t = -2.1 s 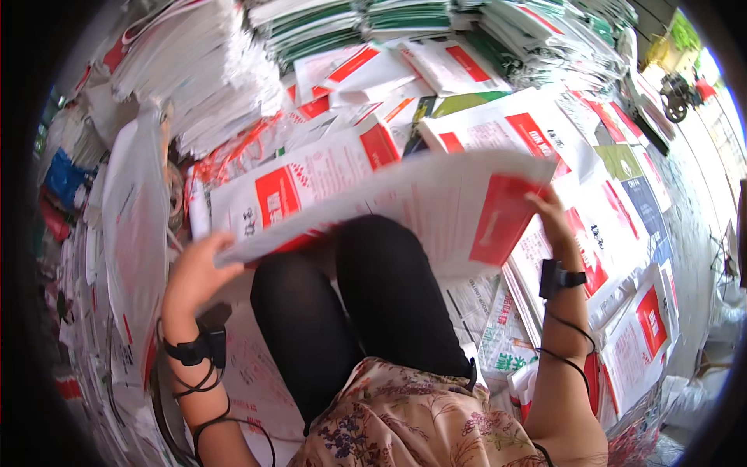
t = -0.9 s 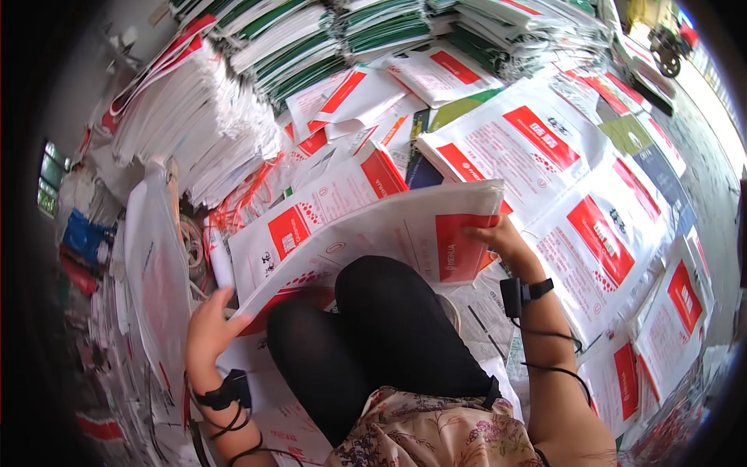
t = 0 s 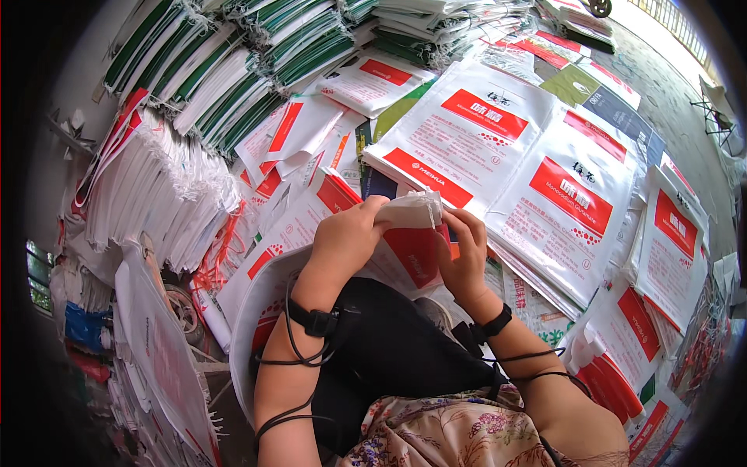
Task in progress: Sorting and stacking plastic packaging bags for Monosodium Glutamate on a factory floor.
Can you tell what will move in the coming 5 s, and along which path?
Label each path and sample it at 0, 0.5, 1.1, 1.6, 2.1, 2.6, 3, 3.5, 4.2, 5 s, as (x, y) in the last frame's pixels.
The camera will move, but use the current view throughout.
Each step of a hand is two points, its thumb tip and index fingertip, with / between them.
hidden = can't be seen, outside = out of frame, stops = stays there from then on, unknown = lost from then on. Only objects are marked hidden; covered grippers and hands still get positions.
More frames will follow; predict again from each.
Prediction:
bundle of white and red MSG bags: (292, 266) (292, 268) (290, 272) (290, 273) (294, 273) (290, 275) (294, 274) (286, 293) (321, 265) (297, 309)
left hand: (387, 224)/(382, 202) (388, 226)/(388, 196) (385, 225)/(400, 201) (391, 227)/(394, 214) (388, 226)/(389, 213) (392, 228)/(398, 198) (409, 240)/(414, 218) (420, 257)/(419, 247) (424, 273)/(426, 267) (240, 331)/(237, 330)
right hand: (442, 235)/(448, 211) (433, 233)/(436, 211) (435, 229)/(440, 219) (430, 223)/(436, 213) (441, 228)/(449, 215) (445, 234)/(448, 226) (452, 231)/(447, 206) (456, 247)/(451, 236) (463, 239)/(459, 236) (452, 246)/(447, 238)

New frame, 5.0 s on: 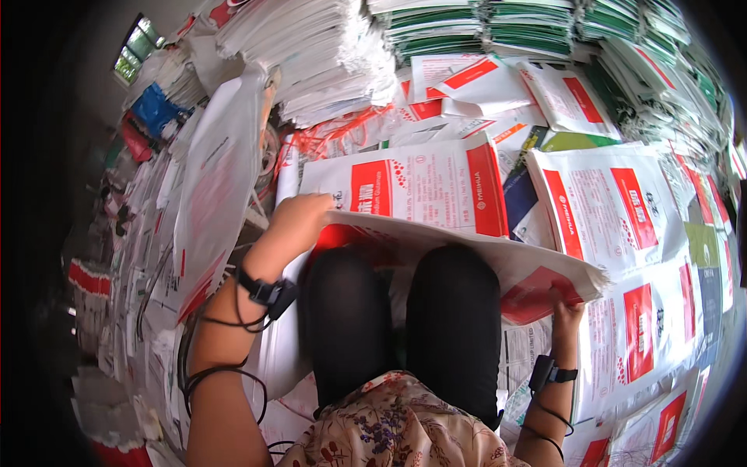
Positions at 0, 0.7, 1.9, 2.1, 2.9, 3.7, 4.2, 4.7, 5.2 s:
bundle of white and red MSG bags: (403, 239) (397, 246) (399, 205) (399, 203) (409, 206) (405, 210) (406, 210) (380, 205) (380, 205)
left hand: (332, 216)/(329, 214) (267, 285)/(260, 277) (354, 232)/(351, 236) (377, 271)/(387, 291) (343, 269)/(348, 271) (336, 271)/(340, 275) (344, 267)/(349, 278) (290, 285)/(304, 284) (225, 314)/(236, 303)
right hand: (554, 294)/(556, 285) (549, 284)/(555, 269) (498, 198)/(497, 198) (500, 184)/(495, 192) (506, 207)/(513, 212) (496, 240)/(506, 240) (503, 264)/(509, 268) (511, 231)/(511, 231) (311, 213)/(306, 206)

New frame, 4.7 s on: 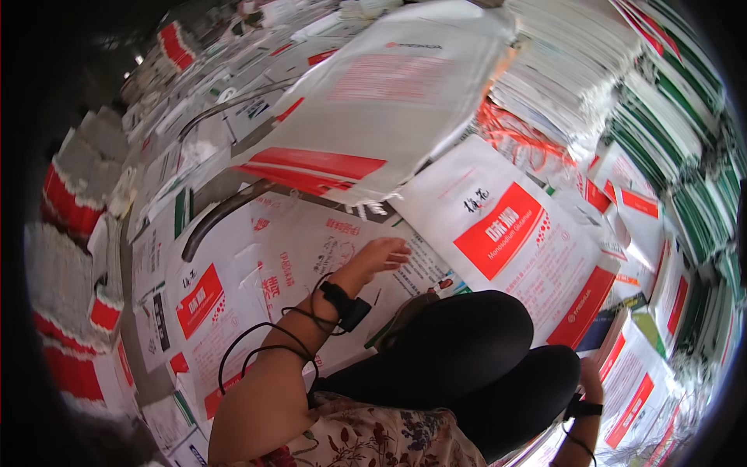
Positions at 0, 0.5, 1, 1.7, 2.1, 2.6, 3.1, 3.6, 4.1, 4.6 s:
bundle of white and red MSG bags with green edges: (210, 313) (210, 313) (210, 313) (210, 313) (210, 313) (210, 313) (209, 323) (210, 321) (216, 316) (166, 302)
left hand: (391, 237)/(399, 244) (308, 213)/(324, 207) (260, 385)/(254, 373) (264, 384)/(262, 374) (268, 388)/(262, 374) (269, 384)/(265, 373) (257, 376)/(258, 373) (260, 378)/(261, 375) (250, 365)/(247, 364) (136, 334)/(142, 327)
right hand: (568, 350)/(567, 349) (530, 241)/(527, 226) (565, 318)/(562, 314) (564, 320)/(562, 324) (565, 319)/(562, 322) (571, 318)/(567, 318) (566, 317)/(562, 316) (566, 318)/(562, 318) (570, 320)/(566, 319) (562, 330)/(562, 318)

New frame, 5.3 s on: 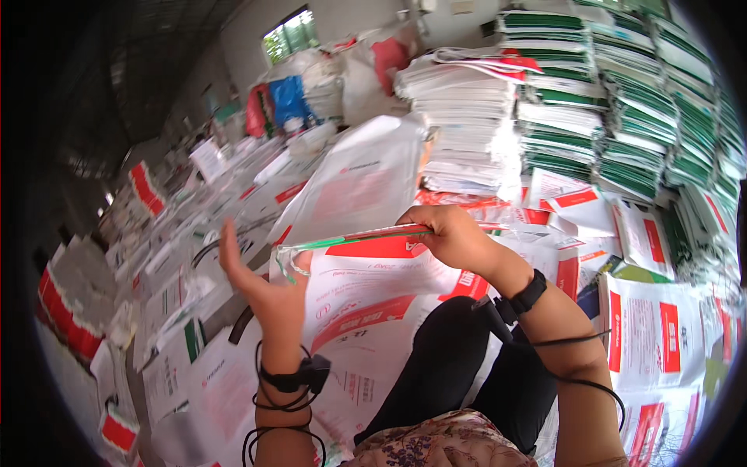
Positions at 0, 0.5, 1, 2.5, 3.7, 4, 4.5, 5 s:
bundle of white and red MSG bags with green edges: (368, 298) (477, 243) (552, 273) (495, 289) (492, 268) (497, 265) (498, 266) (487, 265)
left hand: (298, 256)/(248, 232) (364, 269)/(356, 261) (449, 257)/(455, 240) (413, 339)/(415, 342) (390, 308)/(393, 313) (391, 304)/(394, 311) (391, 307)/(392, 312) (399, 307)/(401, 310)
right hand: (410, 237)/(400, 229) (569, 194)/(565, 187) (611, 321)/(610, 316) (593, 331)/(593, 333) (568, 332)/(574, 333) (569, 327)/(575, 316) (569, 325)/(572, 326) (577, 331)/(580, 333)

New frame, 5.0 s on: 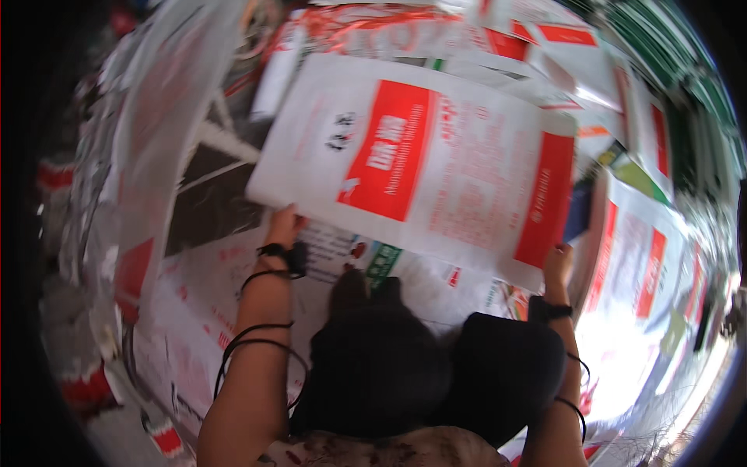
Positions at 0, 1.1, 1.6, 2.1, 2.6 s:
bundle of white and red MSG bags with green edges: (420, 163) (355, 196) stops
left hand: (295, 203)/(300, 204) (208, 264)/(197, 267) (150, 297)/(167, 269) (167, 272)/(172, 252) (153, 316)/(157, 282)
right hand: (555, 245)/(559, 245) (571, 255)/(570, 250) (559, 241)/(556, 223) (162, 312)/(143, 285) (193, 303)/(170, 272)

